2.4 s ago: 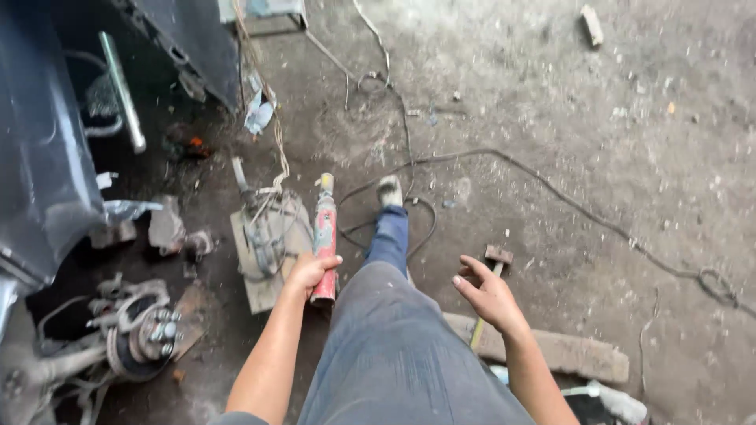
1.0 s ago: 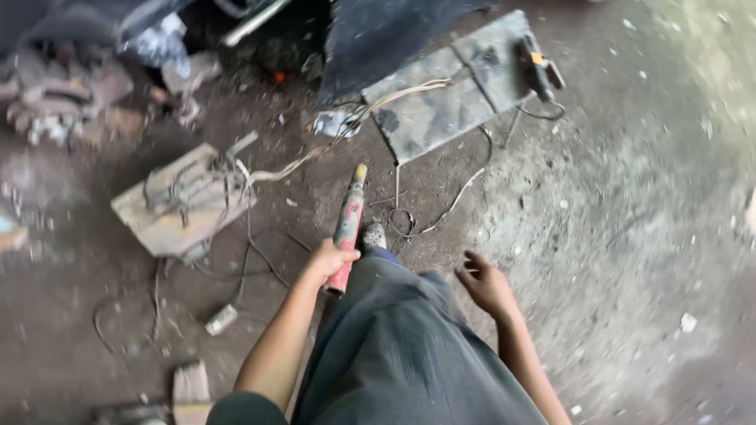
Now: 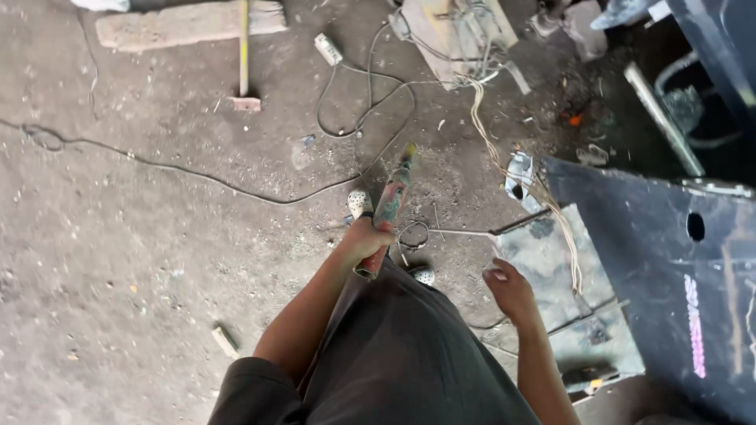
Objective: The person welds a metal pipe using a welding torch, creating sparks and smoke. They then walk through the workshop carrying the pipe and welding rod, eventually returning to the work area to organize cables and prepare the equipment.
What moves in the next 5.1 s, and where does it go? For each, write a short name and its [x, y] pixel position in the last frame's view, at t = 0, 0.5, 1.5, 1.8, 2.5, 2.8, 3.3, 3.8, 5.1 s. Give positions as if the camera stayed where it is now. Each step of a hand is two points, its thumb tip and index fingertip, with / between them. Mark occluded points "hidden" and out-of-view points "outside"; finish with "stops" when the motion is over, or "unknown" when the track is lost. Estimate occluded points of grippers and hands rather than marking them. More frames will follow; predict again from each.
red metal pipe: [387, 210] [335, 167] [252, 57] [203, 59] [185, 58] [190, 72] [159, 80] [84, 123] [152, 47]
left hand: [393, 240]/[381, 238] [343, 188]/[335, 193] [279, 62]/[283, 83] [225, 55]/[234, 74] [198, 59]/[205, 77] [201, 65]/[215, 79] [160, 69]/[179, 75] [69, 115]/[94, 111] [158, 36]/[174, 48]
right hand: [486, 276]/[496, 262] [430, 222]/[444, 211] [365, 12]/[371, 12] [280, 38]/[281, 43] [235, 31]/[247, 32] [264, 9]/[272, 12] outside/[248, 7] [261, 6]/[268, 14] outside/[265, 5]

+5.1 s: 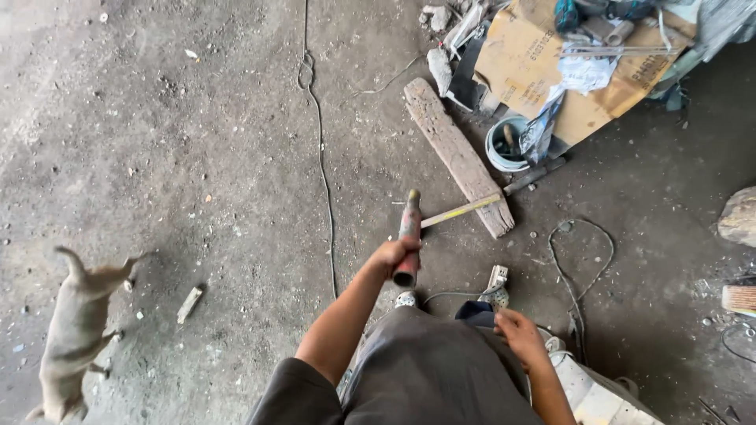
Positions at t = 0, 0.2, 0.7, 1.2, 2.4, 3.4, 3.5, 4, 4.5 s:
red metal pipe: [409, 236] [409, 257] [413, 265] [454, 266] [471, 271] [465, 262] [464, 262] [445, 301] [444, 312]
gray power cord with white plug: [531, 327] [531, 327] [531, 327] [531, 327] [527, 323] [469, 329] [459, 324] [425, 348] [445, 380]
left hand: [420, 244]/[418, 251] [420, 264]/[419, 271] [424, 274]/[421, 281] [459, 283]/[448, 288] [475, 290]/[461, 284] [455, 277]/[448, 265] [450, 277]/[445, 265] [431, 310]/[426, 293] [429, 322]/[426, 307]
right hand: [499, 315]/[497, 309] [504, 321]/[502, 317] [516, 311]/[513, 308] [503, 317]/[504, 332] [492, 283]/[501, 290] [499, 320]/[493, 322] [490, 342]/[482, 338] outside unknown

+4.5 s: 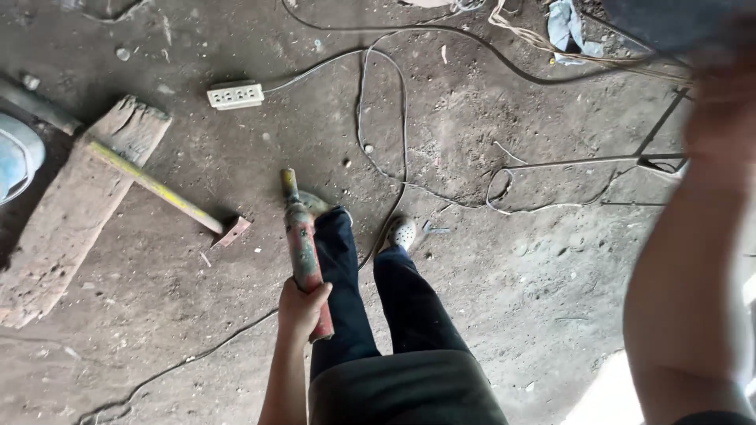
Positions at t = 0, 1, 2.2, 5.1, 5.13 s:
red metal pipe: [305, 254] [455, 33] [751, 173] outside outside
beige welding cable: [567, 53] [567, 53] [567, 53] [606, 113] [613, 109]
gray power cord with white plug: [398, 155] [456, 79] stops
left hand: [326, 283]/[308, 281] [468, 118]/[431, 88] [681, 133]/[673, 119] unknown

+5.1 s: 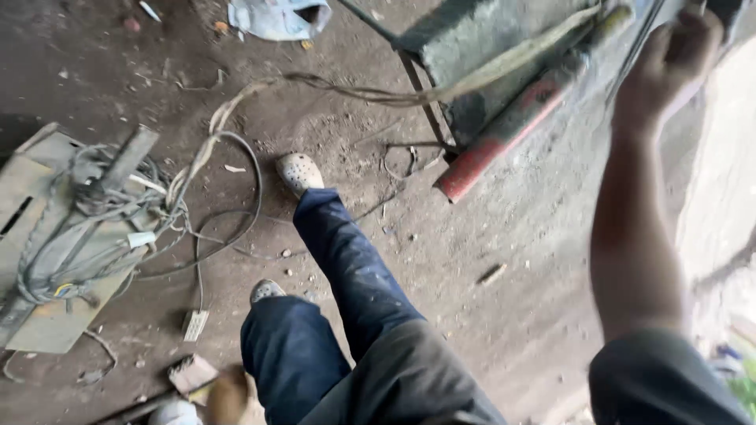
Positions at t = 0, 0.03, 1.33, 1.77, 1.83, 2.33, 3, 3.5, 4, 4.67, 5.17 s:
beige welding cable: [378, 97] [376, 97] [415, 131] [387, 354] [401, 357] [368, 302] [260, 266] [333, 268] [102, 358] [187, 234] [142, 249]
right hand: [645, 46]/[662, 28] [633, 47]/[648, 28] [673, 75]/[660, 73] [644, 380]/[578, 337] [675, 401]/[612, 372] [711, 271]/[612, 230] [206, 274]/[232, 246] [161, 64]/[147, 40] [18, 329]/outside [225, 179]/[224, 172] [63, 92]/[84, 111]

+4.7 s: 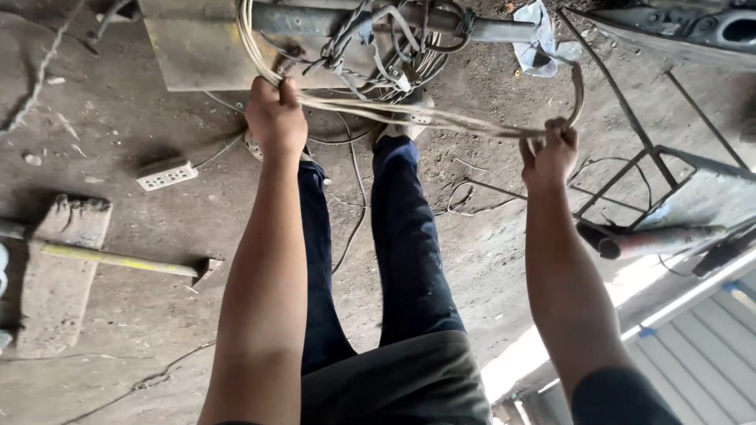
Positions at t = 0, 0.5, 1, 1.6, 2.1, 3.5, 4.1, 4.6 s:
beige welding cable: [413, 116] [356, 85] [345, 98] [365, 111] stops
gray power cord with white plug: [337, 141] [337, 141] [337, 141] [337, 141] [337, 141] [378, 138] [303, 239] [384, 192]
left hand: [287, 80]/[279, 86] [249, 66]/[262, 76] [268, 197]/[264, 204] [260, 171]/[249, 171] [217, 218]/[209, 218] [321, 213]/[317, 213] [84, 205]/[104, 206] [271, 148]/[276, 151]
right hand: [555, 126]/[553, 120] outside outside outside [452, 212]/[456, 201] [320, 181]/[318, 162] [392, 230]/[394, 225] [514, 198]/[524, 199]

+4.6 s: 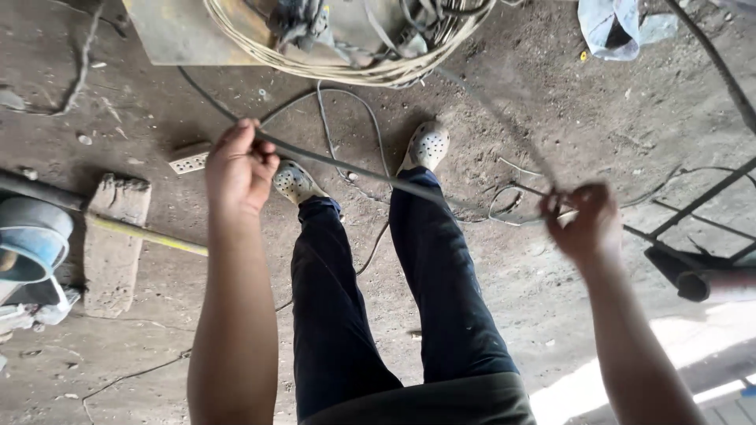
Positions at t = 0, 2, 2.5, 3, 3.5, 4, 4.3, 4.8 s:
gray power cord with white plug: [378, 177] [353, 90] [323, 61] [371, 65] [413, 69] [350, 87] stops
right hand: [548, 196]/[562, 198] outside [293, 72]/[309, 41] [349, 156]/[356, 151] [463, 94]/[469, 83] [418, 94]/[447, 45] [440, 139]/[456, 115] [702, 322]/[668, 301]

